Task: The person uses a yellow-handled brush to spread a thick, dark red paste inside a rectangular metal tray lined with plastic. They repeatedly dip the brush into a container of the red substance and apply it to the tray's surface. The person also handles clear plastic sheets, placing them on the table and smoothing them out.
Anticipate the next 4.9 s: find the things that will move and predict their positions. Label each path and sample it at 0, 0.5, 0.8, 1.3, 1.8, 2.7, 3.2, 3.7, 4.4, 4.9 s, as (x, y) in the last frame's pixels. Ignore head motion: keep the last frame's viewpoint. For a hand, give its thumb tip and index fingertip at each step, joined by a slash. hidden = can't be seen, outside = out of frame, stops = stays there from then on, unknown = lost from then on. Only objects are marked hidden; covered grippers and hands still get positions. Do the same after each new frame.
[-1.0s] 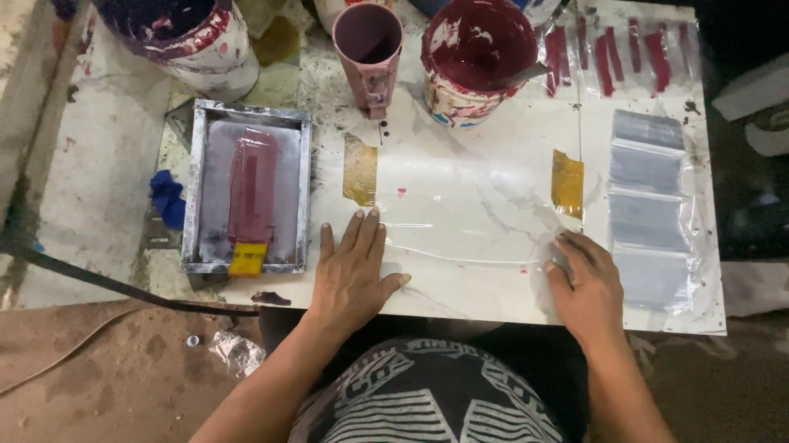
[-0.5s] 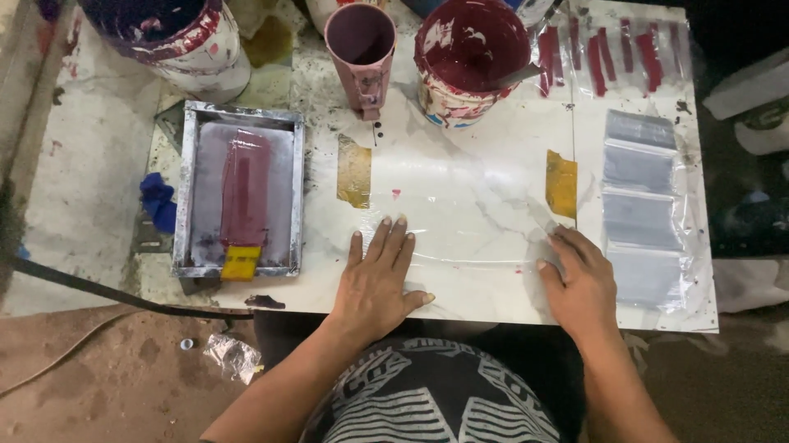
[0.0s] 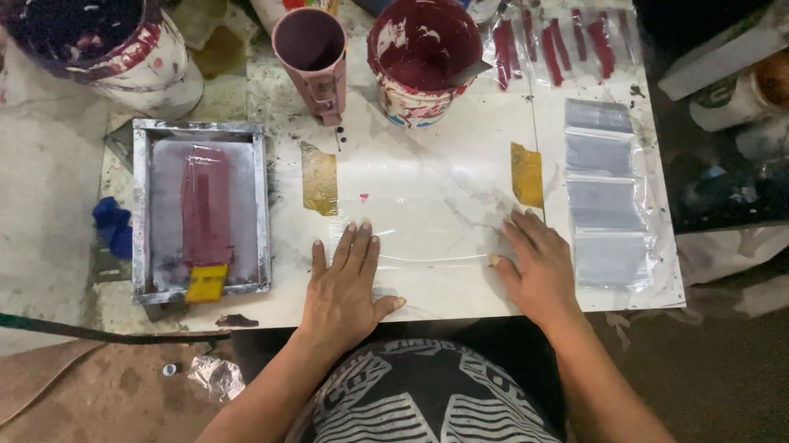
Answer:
left hand: (403, 299)/(376, 241) (395, 298)/(370, 242) (384, 297)/(358, 241) (397, 295)/(366, 240) (392, 299)/(364, 241) (387, 282)/(363, 237) (389, 285)/(360, 233) (397, 303)/(377, 250) (390, 317)/(374, 259) (377, 286)/(345, 234)
right hand: (494, 252)/(503, 224) (494, 256)/(509, 223) (493, 255)/(508, 224) (495, 253)/(511, 223) (493, 260)/(506, 231) (500, 245)/(519, 214) (495, 250)/(512, 218) (508, 264)/(516, 240) (491, 297)/(493, 266) (508, 295)/(512, 267)

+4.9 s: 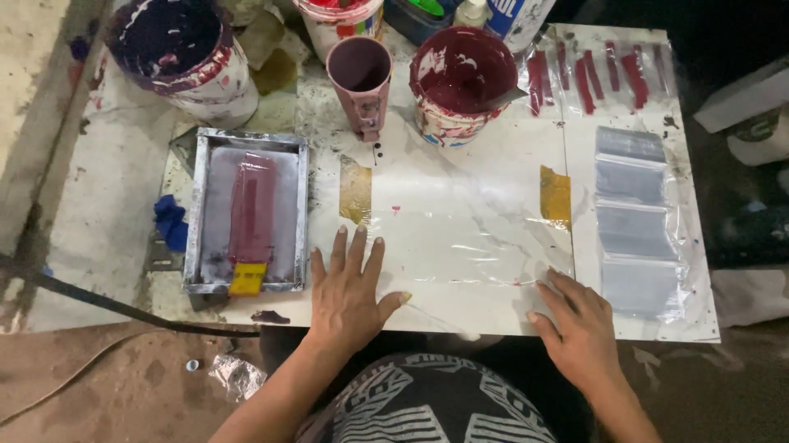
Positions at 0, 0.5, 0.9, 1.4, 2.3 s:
left hand: (405, 293)/(379, 241) (448, 174)/(411, 150) (430, 136)/(415, 105) (406, 196)/(397, 174) (196, 233)/(183, 235)
right hand: (534, 314)/(539, 286) (527, 266)/(538, 232) (482, 142)/(504, 94) (524, 157)/(546, 114) (424, 300)/(419, 281)

